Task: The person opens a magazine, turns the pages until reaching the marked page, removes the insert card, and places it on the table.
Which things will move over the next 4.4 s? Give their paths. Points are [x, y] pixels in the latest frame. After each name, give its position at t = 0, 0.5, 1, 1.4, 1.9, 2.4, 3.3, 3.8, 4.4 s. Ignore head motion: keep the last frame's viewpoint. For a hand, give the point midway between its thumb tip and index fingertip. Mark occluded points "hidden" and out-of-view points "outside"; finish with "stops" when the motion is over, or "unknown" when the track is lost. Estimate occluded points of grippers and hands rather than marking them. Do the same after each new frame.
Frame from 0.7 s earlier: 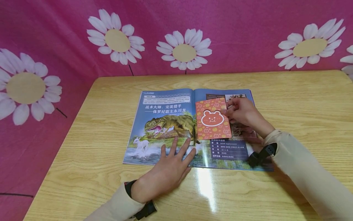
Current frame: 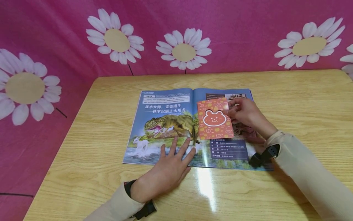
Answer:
orange-red card with bear face: [215, 118] [217, 118] [218, 118] [219, 119] [220, 118] [222, 118] [229, 117] [235, 117] [244, 117]
right hand: [225, 110] [227, 110] [229, 110] [230, 110] [231, 109] [234, 109] [240, 107] [246, 107] [254, 107]

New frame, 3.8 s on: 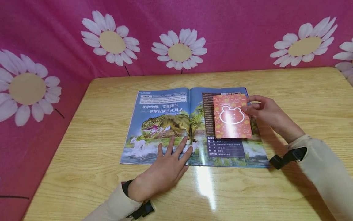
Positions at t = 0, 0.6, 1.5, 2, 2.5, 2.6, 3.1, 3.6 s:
orange-red card with bear face: [232, 115] [240, 115] [255, 117] [265, 117] [281, 121] [282, 122] [285, 123] hidden
right hand: [242, 106] [250, 106] [264, 108] [273, 108] [289, 109] [290, 110] [293, 111] unknown

